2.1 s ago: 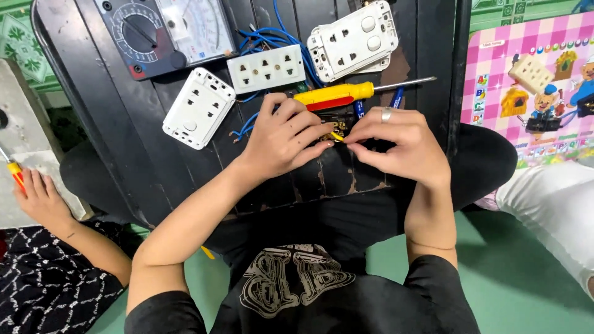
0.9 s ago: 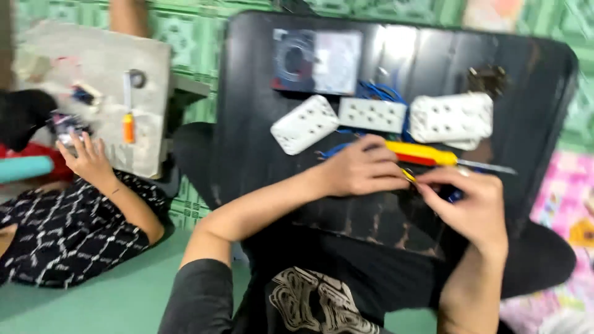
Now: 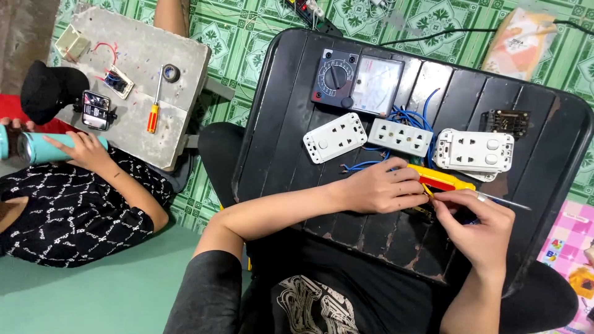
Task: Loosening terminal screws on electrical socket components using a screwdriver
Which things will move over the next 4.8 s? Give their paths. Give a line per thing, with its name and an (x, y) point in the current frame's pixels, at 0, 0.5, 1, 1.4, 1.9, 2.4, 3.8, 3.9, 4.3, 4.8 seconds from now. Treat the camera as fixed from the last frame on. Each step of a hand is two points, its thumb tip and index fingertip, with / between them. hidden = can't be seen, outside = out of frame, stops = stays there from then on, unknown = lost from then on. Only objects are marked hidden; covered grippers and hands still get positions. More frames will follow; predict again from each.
short yellow wire: (428, 191) (426, 185) (427, 183) (425, 184) (430, 178) (430, 179) (426, 189) (426, 190) (424, 195) (426, 200)
black socket module with brass terminals: (421, 206) hidden hidden hidden (424, 189) (422, 192) (417, 187) (417, 187) (424, 186) (422, 194)
left hand: (415, 197)/(427, 192) (421, 195)/(417, 196) (412, 197)/(426, 190) (415, 198)/(425, 192) (425, 183)/(427, 181) (422, 184)/(430, 182) (421, 186)/(440, 177) (419, 188)/(440, 176) (419, 186)/(437, 172) (419, 204)/(429, 192)
right hand: (438, 205)/(441, 193) (431, 203)/(434, 187) (430, 197)/(434, 188) (425, 191)/(426, 191) (431, 188)/(432, 185) (432, 188)/(430, 186) (431, 195)/(426, 198) (430, 197)/(424, 200) (433, 198)/(428, 200) (434, 207)/(432, 207)

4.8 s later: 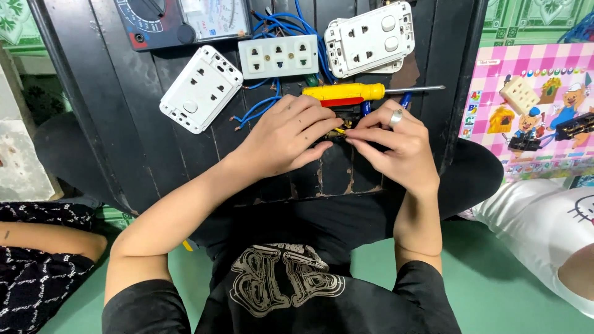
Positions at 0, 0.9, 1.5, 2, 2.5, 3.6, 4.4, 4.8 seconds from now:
left hand: (334, 138)/(338, 121) (332, 135)/(337, 122) (330, 133)/(335, 121) (331, 133)/(337, 123) (331, 132)/(337, 124) (337, 132)/(339, 129) (334, 133)/(338, 133) (333, 133)/(335, 135)

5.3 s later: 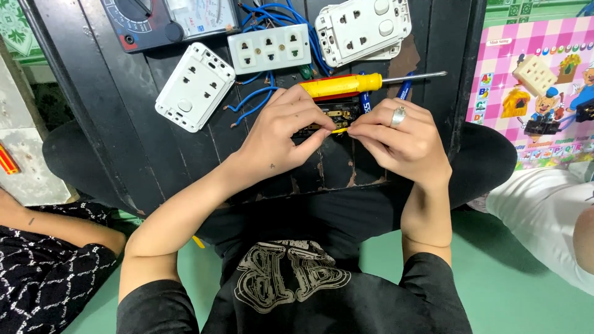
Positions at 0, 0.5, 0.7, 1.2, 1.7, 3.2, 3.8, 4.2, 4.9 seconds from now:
short yellow wire: (340, 131) (343, 125) (339, 126) (345, 129) (348, 128) (351, 131) (344, 132) (345, 119) (344, 121)
left hand: (328, 128)/(331, 129) (333, 126)/(334, 127) (330, 125)/(333, 129) (330, 128)/(334, 128) (337, 130)/(341, 99) (333, 129)/(340, 133) (331, 122)/(337, 121) (329, 121)/(334, 119) (335, 129)/(337, 115)

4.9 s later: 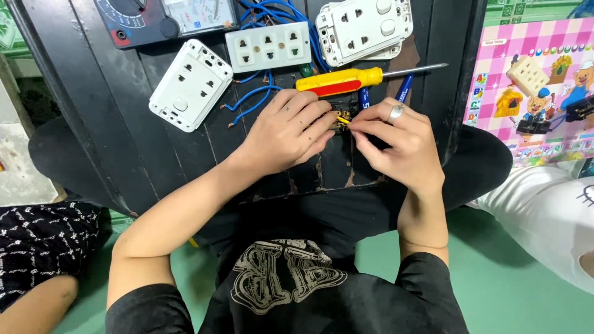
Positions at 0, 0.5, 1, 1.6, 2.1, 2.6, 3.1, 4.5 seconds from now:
right hand: (353, 124)/(351, 128) (359, 119)/(355, 124) (356, 118)/(355, 125) (342, 125)/(345, 129) (339, 127)/(342, 133) stops

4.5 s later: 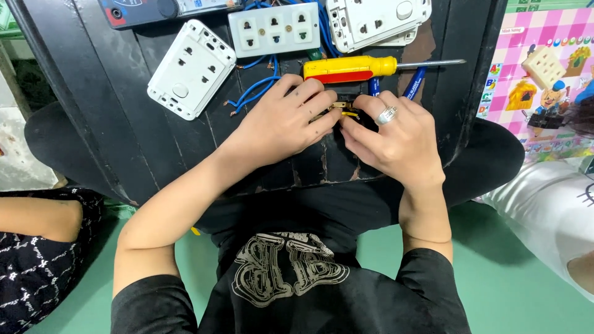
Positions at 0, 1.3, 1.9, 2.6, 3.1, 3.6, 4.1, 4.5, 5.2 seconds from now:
short yellow wire: (350, 114) (341, 114) (354, 97) (348, 96) (349, 101) (351, 103) (346, 109) (346, 105) (348, 112)
left hand: (334, 120)/(339, 109) (334, 123)/(332, 108) (348, 107)/(347, 90) (341, 101)/(343, 83) (342, 106)/(339, 91) (348, 103)/(337, 98) (342, 100)/(333, 98) (343, 102)/(333, 95) (348, 104)/(334, 100)
right hand: (344, 121)/(346, 120) (353, 119)/(362, 119) (361, 98)/(364, 91) (359, 92)/(358, 95) (358, 99)/(362, 99) (362, 101)/(365, 101) (358, 109)/(359, 110) (356, 105)/(357, 106) (357, 109)/(358, 112)

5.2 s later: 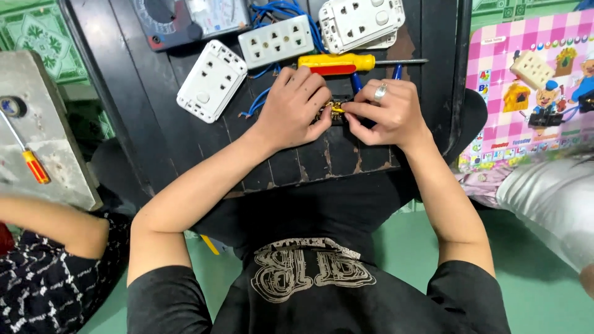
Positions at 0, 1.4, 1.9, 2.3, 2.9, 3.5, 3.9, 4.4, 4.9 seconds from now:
left hand: (335, 100)/(323, 98) (327, 102)/(323, 103) (327, 103)/(324, 105) (326, 102)/(321, 105) (329, 112)/(328, 100) (328, 114)/(325, 103) (327, 114)/(329, 100) (328, 111)/(328, 99) (325, 109)/(323, 102)

